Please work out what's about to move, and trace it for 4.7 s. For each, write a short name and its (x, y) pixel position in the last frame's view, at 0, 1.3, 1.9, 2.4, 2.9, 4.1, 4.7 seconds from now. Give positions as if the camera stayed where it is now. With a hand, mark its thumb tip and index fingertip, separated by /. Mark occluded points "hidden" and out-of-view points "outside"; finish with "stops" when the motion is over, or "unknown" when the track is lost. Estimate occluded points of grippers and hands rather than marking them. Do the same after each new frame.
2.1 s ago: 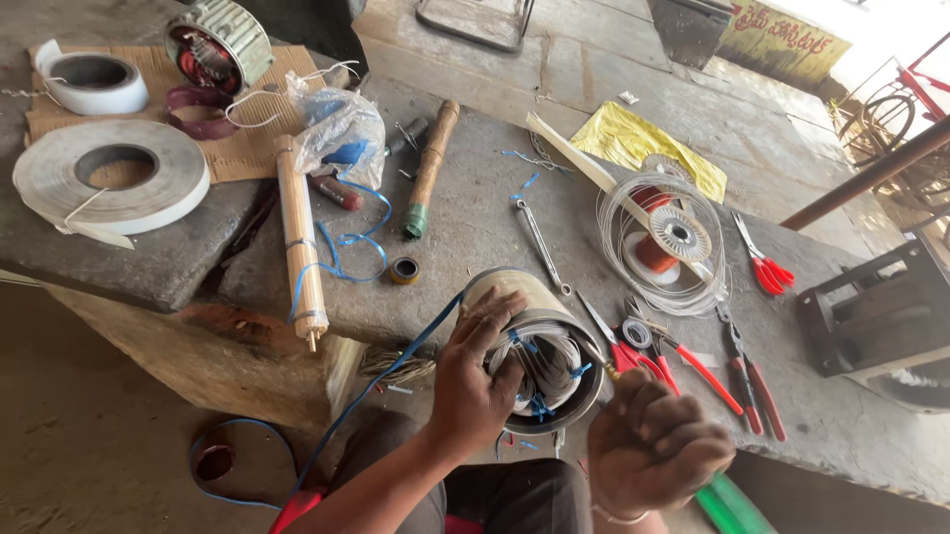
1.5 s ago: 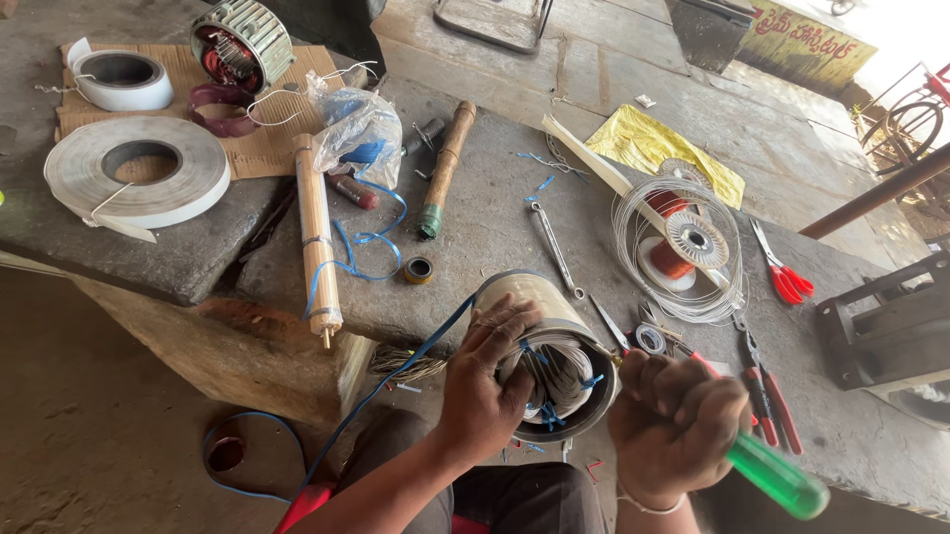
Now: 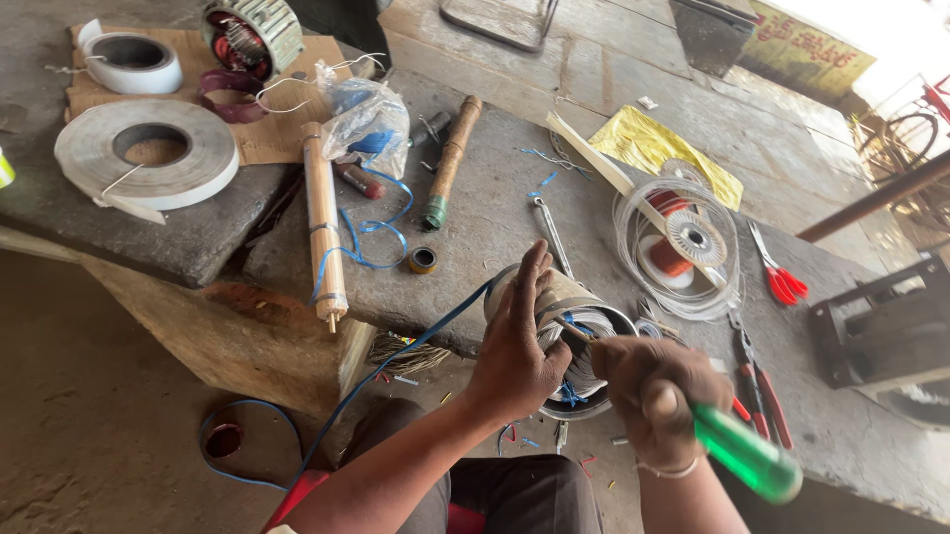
steel cylindrical motor stator with blue cable: (564, 341) (562, 341) (570, 339) (559, 344) (563, 349) (534, 339) (530, 334)
green-handled screwdriver: (675, 403) (619, 301) (655, 404) (620, 340) (726, 462) (661, 464) (684, 484)
left hand: (563, 342)/(532, 244) (562, 332)/(527, 232) (569, 327)/(533, 230) (562, 341)/(528, 247) (549, 357)/(529, 270) (507, 329)/(483, 266) (502, 323)/(481, 259)
right hand: (656, 405)/(643, 410) (557, 298)/(564, 318) (623, 393)/(626, 406) (562, 345)/(557, 340) (775, 467)/(716, 484) (717, 517)/(684, 511) outside

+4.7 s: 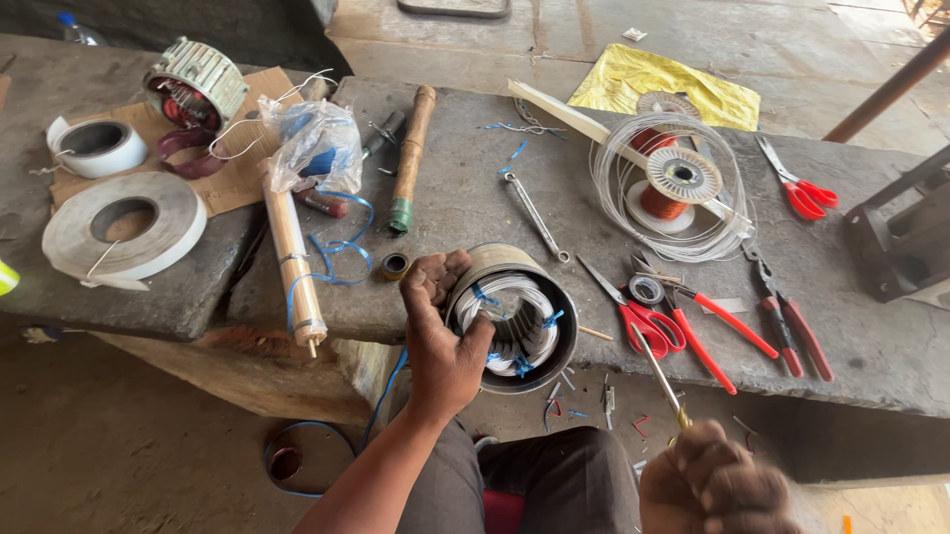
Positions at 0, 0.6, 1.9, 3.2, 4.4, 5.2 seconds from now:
steel cylindrical motor stator with blue cable: (509, 319) (512, 320) (524, 312) (530, 310) (525, 303) (526, 333)
green-handled screwdriver: (695, 442) (698, 429) (687, 369) (654, 281) (662, 275) (642, 290)
left hand: (481, 314)/(442, 256) (487, 318)/(448, 259) (500, 302)/(462, 247) (507, 301)/(483, 241) (499, 294)/(470, 234) (522, 316)/(556, 276)
right hand: outside/(714, 523) (723, 490)/(696, 441) (705, 393)/(680, 357) (632, 283)/(620, 269) (670, 273)/(649, 268) (645, 304)/(616, 287)

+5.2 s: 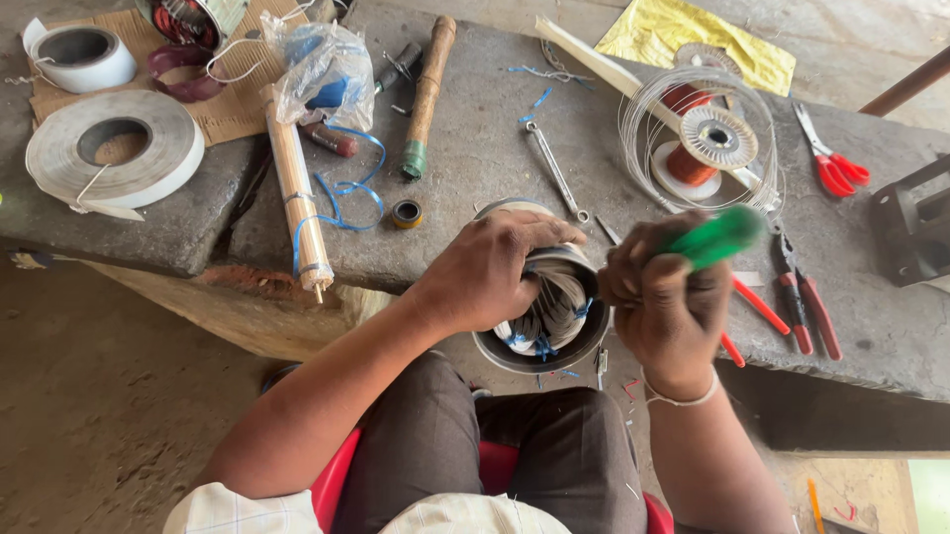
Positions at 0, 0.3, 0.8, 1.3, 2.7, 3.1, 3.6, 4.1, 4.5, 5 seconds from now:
steel cylindrical motor stator with blue cable: (540, 294) (544, 281) (537, 261) (537, 269) (532, 284) (536, 274) (535, 264) (521, 244) (519, 253) (541, 261)
green-handled screwdriver: (675, 258) (702, 335) (686, 411) (658, 420) (557, 417) (520, 406) (504, 409) (573, 366) (597, 254) (608, 200)
left hand: (537, 275)/(577, 237) (528, 254)/(572, 218) (514, 235)/(553, 193) (521, 246)/(556, 204) (520, 259)/(548, 213) (525, 247)/(552, 199) (512, 239)/(539, 188) (487, 231)/(511, 170) (489, 235)/(516, 185) (557, 247)/(595, 201)
right hand: (680, 272)/(645, 252) (792, 371)/(691, 320) (770, 448)/(690, 412) (729, 485)/(666, 457) (600, 500)/(581, 497) (489, 485)/(499, 454) (478, 436)/(493, 422) (558, 378)/(540, 381) (901, 446)/(871, 383) (600, 228)/(601, 198)

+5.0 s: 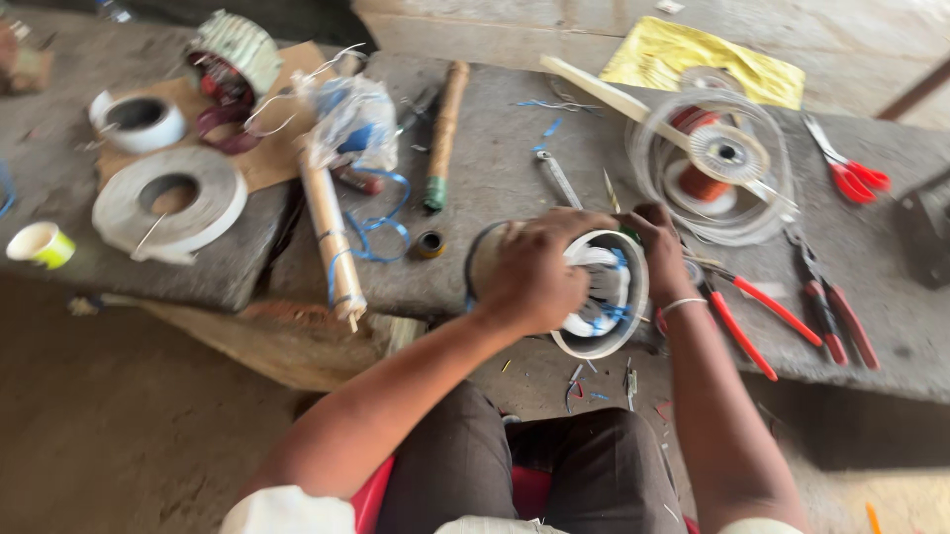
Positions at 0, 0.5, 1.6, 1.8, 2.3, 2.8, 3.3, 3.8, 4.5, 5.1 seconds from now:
steel cylindrical motor stator with blue cable: (561, 282) (587, 278) (570, 263) (573, 252) (566, 210) (531, 210) (527, 206) (533, 207) (548, 214) (552, 217)
green-handled screwdriver: (623, 220) (590, 208) (590, 208) (590, 208) (590, 208) (619, 220) (642, 244) stops
small thin wooden stick: (629, 310) (629, 310) (629, 310) (629, 310) (629, 310) (629, 310) (629, 310) (571, 270) (579, 256) (586, 243)
left hand: (576, 268)/(610, 221) (697, 287)/(709, 236) (676, 276)/(654, 246) (629, 234)/(601, 232) (580, 213)/(523, 191) (500, 168)/(470, 188) (487, 168)/(464, 187) (494, 167)/(470, 187) (477, 233)/(465, 203) (345, 269)/(321, 254)
right hand: (618, 248)/(617, 218) (703, 363)/(681, 274) (686, 327)/(655, 269) (654, 259)/(643, 231) (607, 197)/(636, 168) (612, 240)/(622, 220) (646, 271)/(650, 238) (579, 269)/(585, 265) (581, 253)/(586, 245) (607, 242)/(611, 235)

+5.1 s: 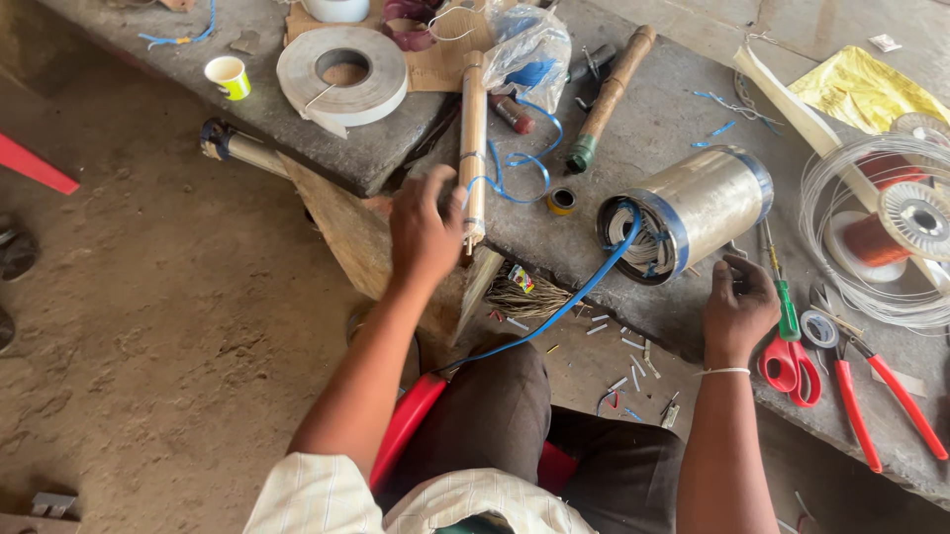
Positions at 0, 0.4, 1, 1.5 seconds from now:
bundle of wooden sticks tied with blue ribbon: (473, 151) (451, 128) (346, 51) (372, 49)
small thin wooden stick: (736, 251) (740, 256) (761, 263) hidden
left hand: (462, 193)/(445, 171) (452, 137)/(440, 85) (365, 77)/(373, 54) (415, 345)/(413, 316)
right hand: (721, 266)/(729, 260) (731, 271)/(745, 264) (747, 287)/(752, 275) (790, 293)/(795, 290)

